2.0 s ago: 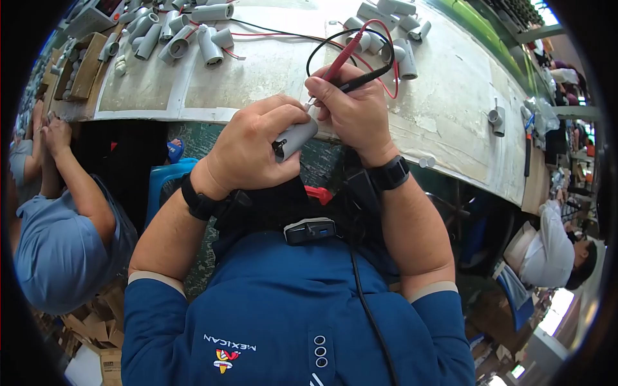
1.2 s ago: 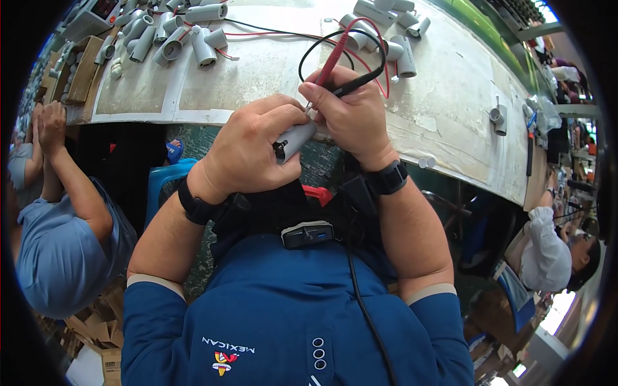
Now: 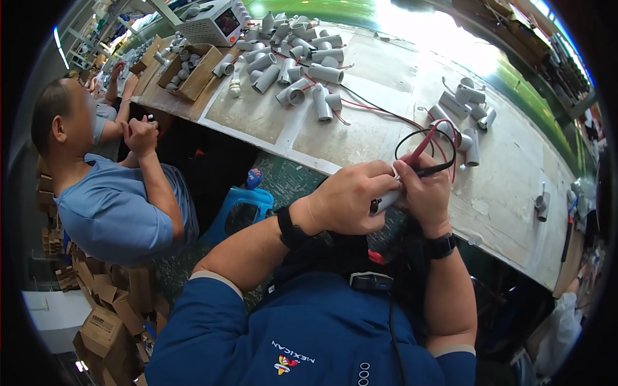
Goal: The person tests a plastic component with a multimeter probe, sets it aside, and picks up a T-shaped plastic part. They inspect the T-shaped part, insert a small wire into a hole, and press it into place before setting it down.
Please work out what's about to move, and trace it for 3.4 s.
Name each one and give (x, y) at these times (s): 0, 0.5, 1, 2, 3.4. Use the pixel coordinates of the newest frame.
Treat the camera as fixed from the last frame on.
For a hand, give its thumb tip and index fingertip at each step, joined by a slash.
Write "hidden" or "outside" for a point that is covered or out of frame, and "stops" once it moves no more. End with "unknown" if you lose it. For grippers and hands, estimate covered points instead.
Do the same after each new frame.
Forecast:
red and black test probes: (421, 161) (425, 164) (428, 166) (468, 198) (407, 162)
gray T-shaped plastic part: (386, 200) (386, 201) (384, 201) (266, 107) hidden
gray T-shaped plastic part: (442, 119) (442, 119) (442, 119) (447, 131) (362, 218)
left hand: (379, 210)/(398, 188) (379, 209)/(397, 188) (379, 210)/(397, 188) (446, 127)/(446, 109) (363, 231)/(372, 216)

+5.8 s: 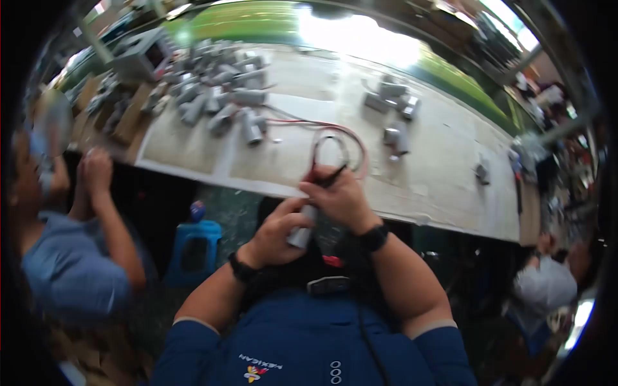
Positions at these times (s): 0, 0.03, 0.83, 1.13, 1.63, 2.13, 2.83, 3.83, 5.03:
red and black test probes: (323, 178) (326, 176) (408, 191) (407, 195) (409, 191) (389, 176) (345, 173) (346, 179) (349, 181)
gray T-shaped plastic part: (302, 227) (304, 226) (161, 142) (161, 142) (161, 142) (161, 142) (161, 142) (161, 142) hidden
gray T-shaped plastic part: (397, 138) (397, 138) (397, 138) (390, 143) (344, 124) (304, 202) (308, 213) stops
left hand: (305, 240)/(309, 224) (307, 240)/(311, 223) (285, 127)/(296, 102) (378, 144)/(393, 138) (351, 136)/(342, 116) (309, 187)/(303, 178) (315, 220)/(318, 206) stops
right hand: (301, 186)/(302, 186) (303, 185)/(304, 186) (385, 191)/(383, 190) (386, 195)/(384, 193) (387, 192)/(384, 191) (369, 176)/(365, 176) (323, 178)/(322, 178) (321, 186)/(322, 184) (324, 188)/(325, 186)

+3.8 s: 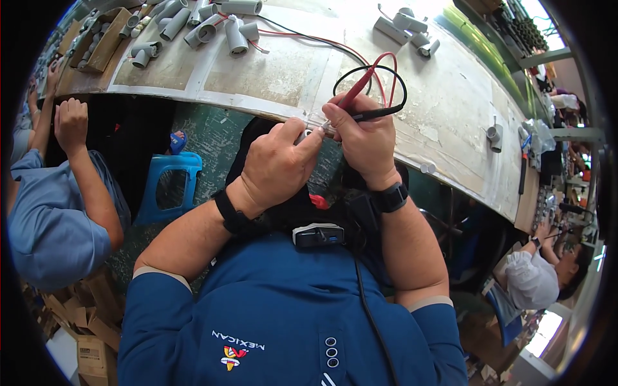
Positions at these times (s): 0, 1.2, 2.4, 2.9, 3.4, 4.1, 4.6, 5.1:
red and black test probes: (358, 104) (360, 108) (425, 124) (420, 128) (419, 129) (376, 103) (350, 94) (353, 110)
gray T-shaped plastic part: (306, 136) (309, 134) (133, 69) stops
gray T-shaped plastic part: (391, 31) (391, 31) (391, 31) (400, 25) (342, 53) (287, 126) (287, 129) (296, 130)
left hand: (314, 151)/(322, 131) (316, 147)/(323, 132) outside (403, 41)/(368, 3) (327, 33)/(335, 35) (303, 130)/(310, 118) (300, 134)/(306, 123) (305, 136)/(314, 123)
right hand: (326, 107)/(328, 105) (329, 110)/(331, 109) (403, 114)/(399, 116) (398, 122)/(396, 122) (395, 122)/(394, 120) (347, 99)/(345, 100) (318, 96)/(318, 97) (323, 107)/(325, 107)

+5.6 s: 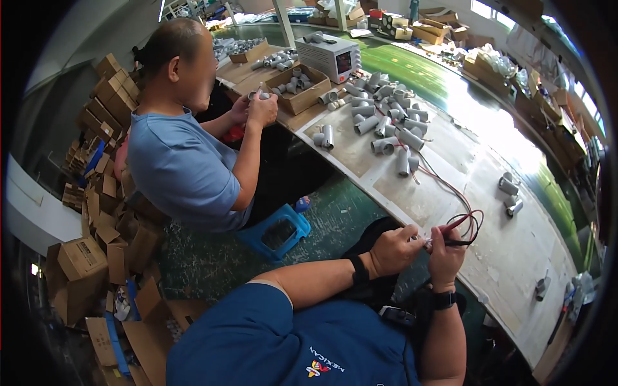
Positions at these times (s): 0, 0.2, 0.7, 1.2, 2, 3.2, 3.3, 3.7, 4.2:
red and black test probes: (452, 234) (449, 236) (449, 245) (448, 245) (452, 235) (475, 256) (476, 256) (479, 255) (471, 244)
gray T-shaped plastic part: (514, 206) (514, 206) (514, 206) (514, 206) (514, 206) (514, 206) (514, 206) (510, 200) (412, 260)
left hand: (416, 247)/(423, 242) (416, 248)/(423, 242) (413, 252)/(423, 243) (412, 254)/(423, 245) (415, 248)/(423, 242) (494, 194)/(496, 180) (506, 212)/(508, 197) (503, 210)/(507, 193) (407, 269)/(425, 245)
right hand: (434, 230)/(435, 232) (433, 231)/(434, 233) (432, 238)/(434, 239) (431, 238)/(433, 238) (435, 228)/(435, 230) (461, 255)/(461, 255) (461, 254)/(462, 255) (465, 253)/(465, 253) (456, 238)/(455, 237)

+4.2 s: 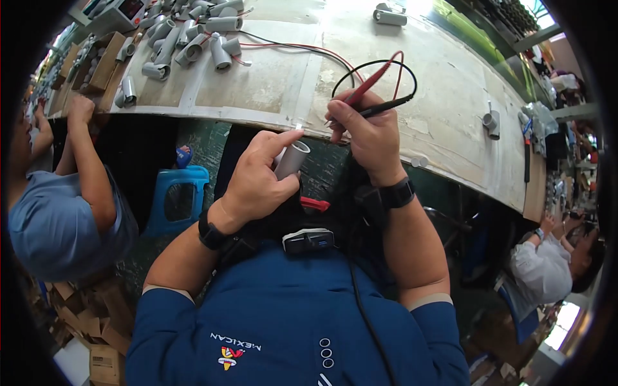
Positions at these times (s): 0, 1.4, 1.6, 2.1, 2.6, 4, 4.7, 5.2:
red and black test probes: (363, 101) (326, 104) (325, 101) (327, 103) (326, 103) (396, 122) (392, 120) (351, 95)
gray T-shaped plastic part: (291, 160) (287, 160) (285, 159) (287, 159) (287, 160) (181, 77) stops
gray T-shaped plastic part: (390, 16) (390, 16) (390, 16) (390, 16) (390, 16) (391, 15) (308, 80) (283, 131)
left hand: (292, 173)/(299, 131) (289, 172)/(301, 132) (289, 172)/(299, 131) (290, 172)/(300, 130) (290, 173)/(300, 131) (378, 20)/outside (322, 93)/(310, 60) (294, 145)/(289, 100)
right hand: (335, 104)/(333, 103) (296, 113)/(299, 110) (294, 111)/(298, 108) (295, 111)/(298, 109) (296, 113)/(299, 111) (368, 121)/(371, 120) (366, 120)/(368, 119) (323, 98)/(324, 99)

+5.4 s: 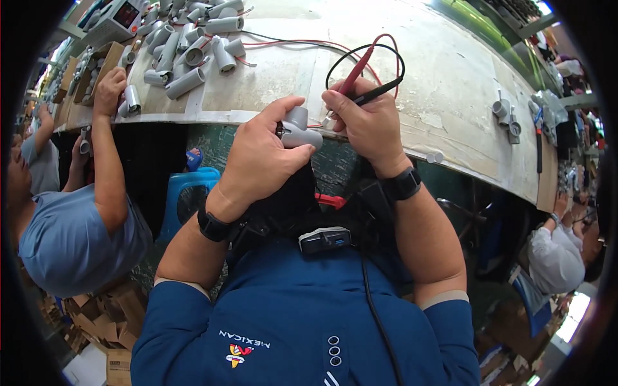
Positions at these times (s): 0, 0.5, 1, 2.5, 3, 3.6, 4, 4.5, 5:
red and black test probes: (355, 90) (356, 95) (355, 98) (334, 93) (325, 93) (389, 96) (405, 99) hidden hidden
gray T-shaped plastic part: (299, 132) (301, 131) (301, 133) (303, 124) (305, 126) (255, 83) hidden hidden hidden
gray T-shaped plastic part: (502, 110) (502, 110) (502, 110) (502, 110) (502, 110) (502, 110) (502, 110) (503, 118) (504, 126)
left hand: (310, 145)/(300, 101) (315, 144)/(301, 103) (319, 146)/(303, 103) (302, 134)/(293, 91) (294, 136)/(288, 97) (256, 96)/(243, 63) (312, 57)/(311, 7) (508, 141)/(520, 110) (501, 136)/(508, 126)
right hand: (325, 95)/(328, 97) (326, 99)/(331, 98) (326, 101)/(331, 101) (314, 99)/(320, 100) (310, 99)/(317, 99) (355, 87)/(353, 90) (382, 106)/(380, 105) (360, 113)/(367, 84) (312, 80)/(321, 73)

